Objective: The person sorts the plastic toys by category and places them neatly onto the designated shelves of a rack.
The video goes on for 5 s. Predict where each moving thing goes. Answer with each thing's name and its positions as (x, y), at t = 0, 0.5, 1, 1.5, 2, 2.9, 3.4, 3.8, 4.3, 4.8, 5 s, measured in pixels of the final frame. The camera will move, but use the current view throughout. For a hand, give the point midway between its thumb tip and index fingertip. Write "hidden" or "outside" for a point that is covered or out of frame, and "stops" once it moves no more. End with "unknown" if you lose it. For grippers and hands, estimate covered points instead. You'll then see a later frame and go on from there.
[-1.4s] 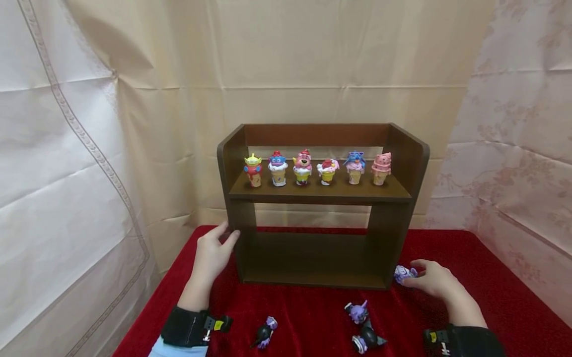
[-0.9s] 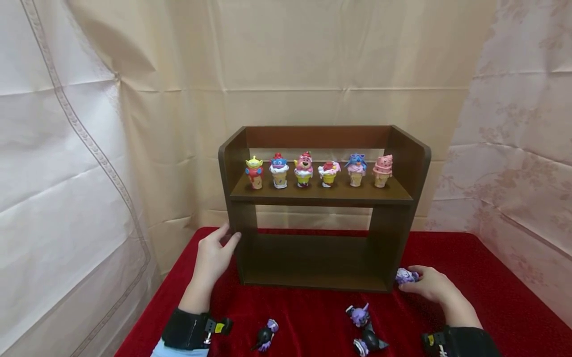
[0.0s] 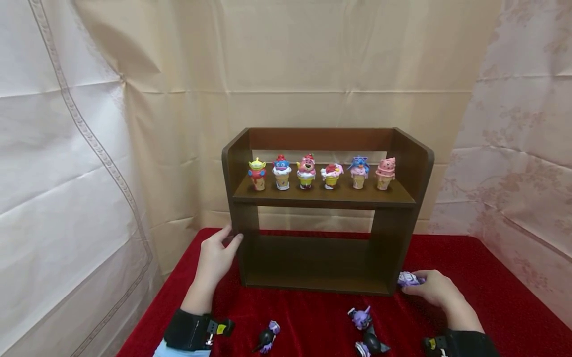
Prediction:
purple bunny-eared figurine: (411, 280) (419, 269) (429, 252) (437, 239) (434, 234) (386, 250) (367, 254) (351, 252) (326, 248) (309, 253) (304, 253)
right hand: (407, 284) (420, 272) (432, 253) (436, 241) (435, 238) (388, 252) (369, 255) (353, 254) (329, 249) (310, 251) (305, 251)

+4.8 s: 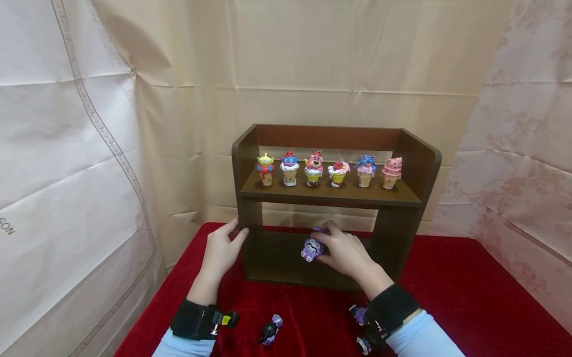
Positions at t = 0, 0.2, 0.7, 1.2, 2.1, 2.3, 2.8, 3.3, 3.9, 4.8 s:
purple bunny-eared figurine: (313, 249) (308, 249) (298, 257) (289, 262) (290, 263) (289, 264) (282, 258) (280, 253) (281, 254) (277, 264)
right hand: (315, 247) (310, 248) (301, 255) (292, 251) (291, 263) (290, 267) (290, 252) (290, 242) (286, 258) (286, 258)

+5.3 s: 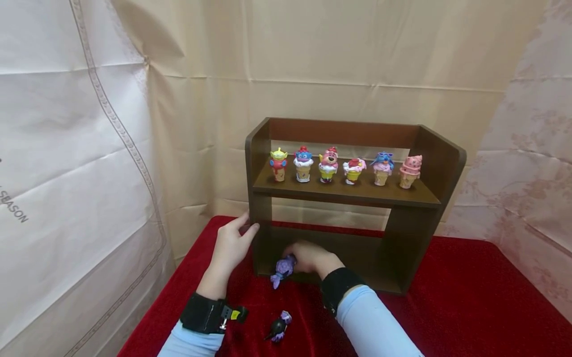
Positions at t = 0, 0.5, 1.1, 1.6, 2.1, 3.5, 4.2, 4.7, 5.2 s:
purple bunny-eared figurine: (284, 268) (284, 269) (282, 272) (280, 267) (288, 255) (282, 255) stops
right hand: (290, 264) (289, 263) (286, 273) (284, 266) (288, 255) (291, 242) (297, 244) (289, 285) (282, 317)

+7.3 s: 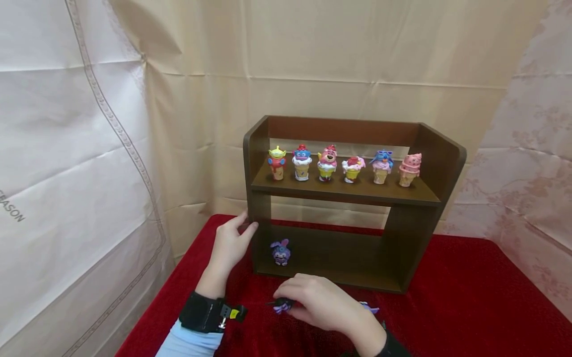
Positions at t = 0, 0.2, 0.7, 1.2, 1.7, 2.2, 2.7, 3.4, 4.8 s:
small black and purple figurine with bow: (282, 304) (285, 296) (299, 272) (315, 252) (320, 247) (315, 248) (310, 252) (306, 257) (310, 258)
right hand: (280, 308) (285, 300) (297, 272) (316, 252) (321, 247) (314, 245) (309, 248) (305, 255) (310, 257)

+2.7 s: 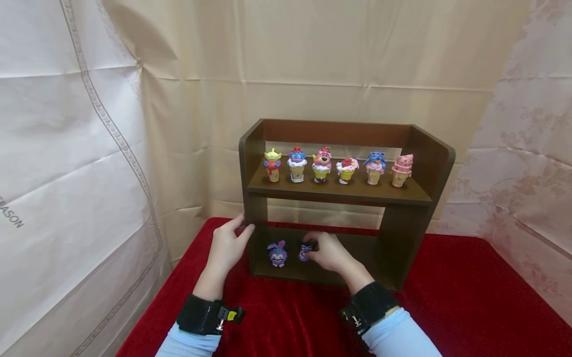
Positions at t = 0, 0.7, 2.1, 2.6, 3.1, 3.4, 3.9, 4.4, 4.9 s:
right hand: (306, 248) (302, 256) (307, 257) (309, 253) (322, 244) (331, 246) (351, 255) (366, 274) (371, 310)

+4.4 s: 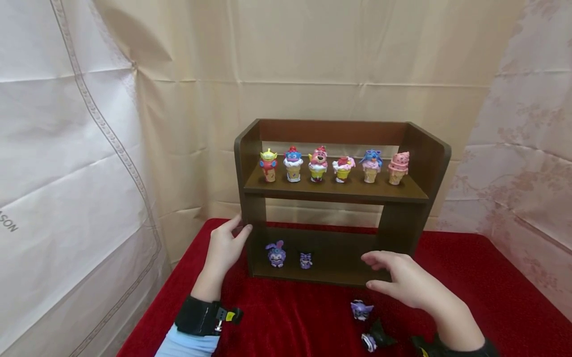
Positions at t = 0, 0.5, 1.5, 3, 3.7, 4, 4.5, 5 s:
black-hooded figurine with purple dress: (375, 338) (375, 338) (376, 337) (378, 331) (371, 297) (367, 277) (364, 258) (356, 253)
right hand: (364, 273) (369, 309) (375, 343) (373, 336) (366, 299) (366, 280) (363, 259) (352, 252)

